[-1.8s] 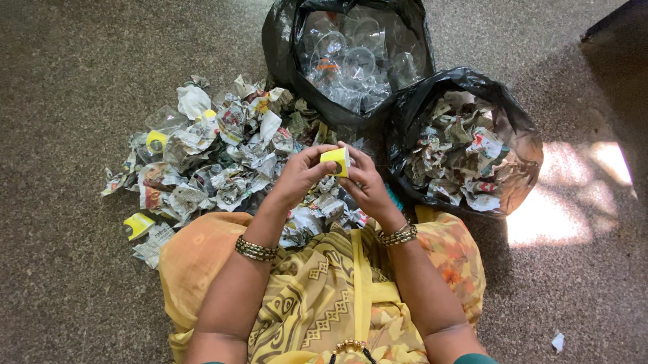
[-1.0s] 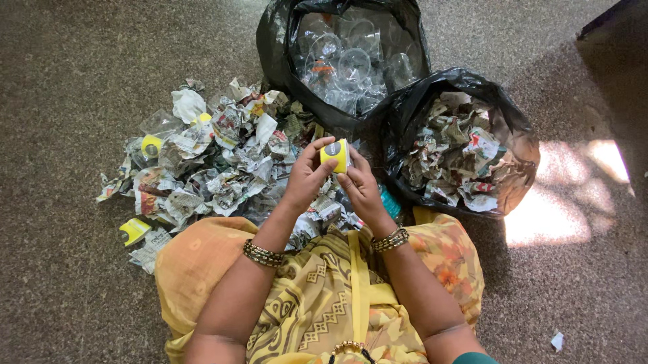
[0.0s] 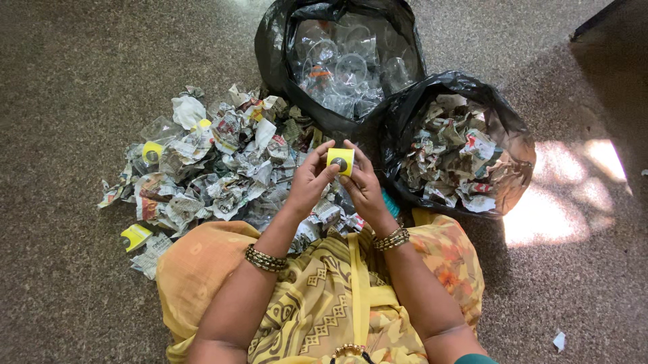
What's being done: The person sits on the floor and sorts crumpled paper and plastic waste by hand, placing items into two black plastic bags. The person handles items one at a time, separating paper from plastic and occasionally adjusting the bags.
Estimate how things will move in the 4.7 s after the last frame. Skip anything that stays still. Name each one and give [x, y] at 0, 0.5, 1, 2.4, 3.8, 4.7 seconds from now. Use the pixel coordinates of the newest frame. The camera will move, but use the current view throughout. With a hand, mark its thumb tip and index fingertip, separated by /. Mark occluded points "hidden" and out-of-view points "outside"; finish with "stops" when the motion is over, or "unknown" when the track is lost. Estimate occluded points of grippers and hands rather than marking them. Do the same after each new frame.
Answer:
yellow paper cup: [340, 162] [330, 161] [335, 163] [344, 162] [450, 142] [446, 145]
left hand: [335, 165]/[333, 144] [325, 160]/[326, 149] [324, 157]/[331, 155] [347, 172]/[338, 147] [301, 168]/[304, 163] [309, 159]/[312, 153]
right hand: [340, 177]/[335, 165] [332, 181]/[329, 167] [336, 178]/[337, 171] [349, 170]/[348, 171] [447, 143]/[468, 131] [375, 161]/[387, 137]

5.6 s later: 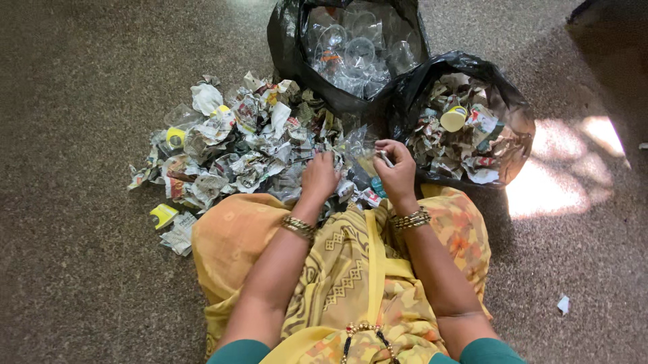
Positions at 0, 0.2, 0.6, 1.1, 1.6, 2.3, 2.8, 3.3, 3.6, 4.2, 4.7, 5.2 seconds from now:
crumpled newspaper piece: hidden [329, 150] [315, 142] [321, 150] [326, 159] [315, 151] [345, 130] [356, 135] [349, 138] [338, 142] [370, 136] [350, 130]
left hand: [340, 175]/[330, 158] [333, 165]/[330, 161] [316, 149]/[308, 147] [321, 159]/[314, 159] [328, 164]/[321, 165] [317, 155]/[311, 157] [336, 136]/[330, 128] [359, 143]/[352, 126] [354, 133]/[339, 114] [330, 124]/[343, 124] [367, 141]/[365, 120] [353, 131]/[348, 115]
right hand: [377, 157]/[380, 154] [378, 176]/[377, 172] [341, 230]/[344, 229] [323, 234]/[323, 235] [313, 242]/[312, 243] [346, 223]/[328, 217] [374, 128]/[370, 114] [364, 125]/[362, 120] [356, 134]/[347, 123] [340, 145]/[335, 124] [373, 124]/[371, 120] [375, 138]/[354, 117]

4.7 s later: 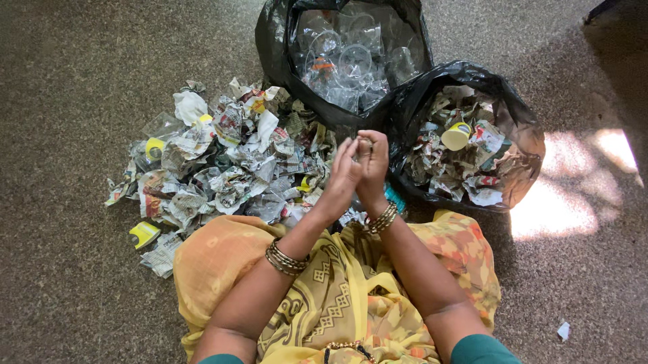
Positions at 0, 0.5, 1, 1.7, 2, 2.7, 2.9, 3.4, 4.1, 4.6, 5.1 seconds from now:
crumpled newspaper piece: [358, 154] [336, 148] [331, 146] [335, 148] [339, 152] hidden hidden hidden hidden hidden hidden
crumpled newspaper piece: hidden hidden hidden hidden hidden hidden [329, 172] [345, 151] [342, 150] [351, 148] [343, 155]
left hand: [354, 162]/[354, 136] [340, 148]/[335, 130] [332, 149]/[326, 126] [340, 149]/[332, 131] [339, 146]/[333, 134] [318, 174]/[318, 165] [319, 172]/[321, 161] [338, 153]/[339, 142] [346, 152]/[346, 140] [357, 158]/[344, 139] [348, 154]/[347, 136]
right hand: [361, 141]/[359, 135] [362, 160]/[341, 133] [332, 171]/[333, 133] [342, 165]/[342, 128] [348, 157]/[346, 138] [472, 120]/[494, 99] [449, 123]/[471, 99] [342, 174]/[351, 134] [343, 169]/[352, 128] [352, 161]/[351, 143] [346, 163]/[354, 137]

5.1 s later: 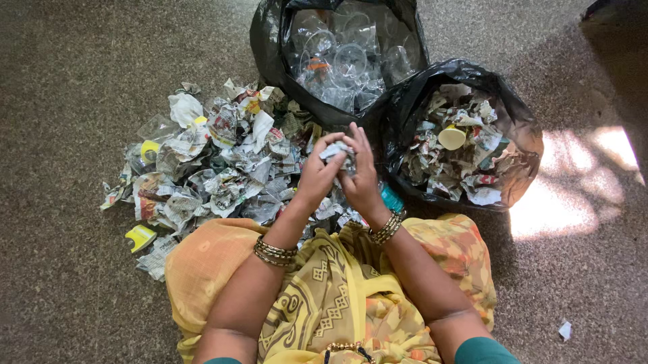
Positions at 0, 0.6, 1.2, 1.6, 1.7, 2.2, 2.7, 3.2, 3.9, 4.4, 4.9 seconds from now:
crumpled newspaper piece: [337, 155] [341, 147] [332, 155] [345, 135] [346, 141] [333, 149] [350, 158] [335, 159] [339, 147] [347, 155] [337, 148]
left hand: [342, 153]/[341, 136] [340, 152]/[331, 136] [308, 136]/[315, 142] [303, 138]/[299, 128] [326, 146]/[321, 129] [331, 152]/[329, 135] [344, 158]/[344, 140] [333, 154]/[333, 144] [338, 153]/[340, 135] [349, 158]/[344, 146] [332, 152]/[329, 137]
right hand: [340, 163]/[348, 137] [349, 160]/[356, 147] [357, 157]/[364, 155] [376, 146]/[385, 142] [371, 149]/[378, 143] [337, 172]/[344, 144] [356, 158]/[355, 146] [334, 179]/[329, 153] [335, 174]/[349, 131] [355, 161]/[352, 144] [339, 165]/[336, 149]

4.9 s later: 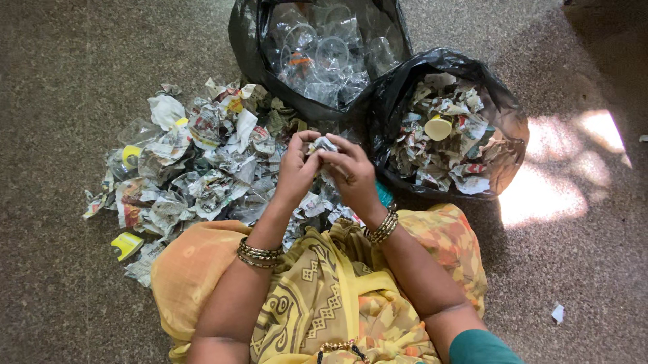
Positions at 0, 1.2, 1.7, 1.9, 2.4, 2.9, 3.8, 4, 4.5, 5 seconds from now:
crumpled newspaper strip: hidden hidden [254, 124] [285, 137] [301, 159] [332, 157] [325, 154] [327, 156] [323, 141] [342, 146]
left hand: [320, 150]/[316, 135] [302, 154]/[293, 131] [275, 150]/[266, 125] [281, 152]/[279, 137] [290, 151]/[281, 143] [299, 145]/[284, 129] [310, 160]/[305, 145] [316, 166]/[310, 141] [311, 151]/[311, 149] [334, 156]/[330, 144]
right hand: [327, 163]/[323, 147] [395, 122]/[393, 117] [372, 142]/[368, 136] [363, 146]/[360, 139] [321, 184]/[321, 152] [352, 156]/[353, 146] [355, 154]/[358, 156] [356, 153]/[364, 153] [355, 147]/[354, 133] [349, 151]/[349, 145]

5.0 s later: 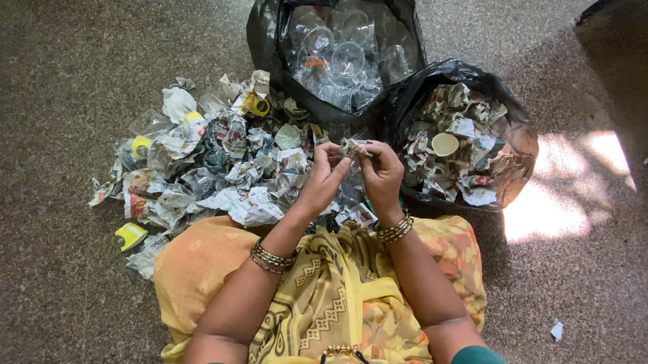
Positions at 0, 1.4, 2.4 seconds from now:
crumpled newspaper strip: [353, 149] [337, 155] [336, 153]
left hand: [344, 157]/[341, 146] [338, 156]/[343, 137] [341, 158]/[336, 133]
right hand: [359, 154]/[361, 147] [338, 174]/[345, 138] [337, 177]/[344, 137]

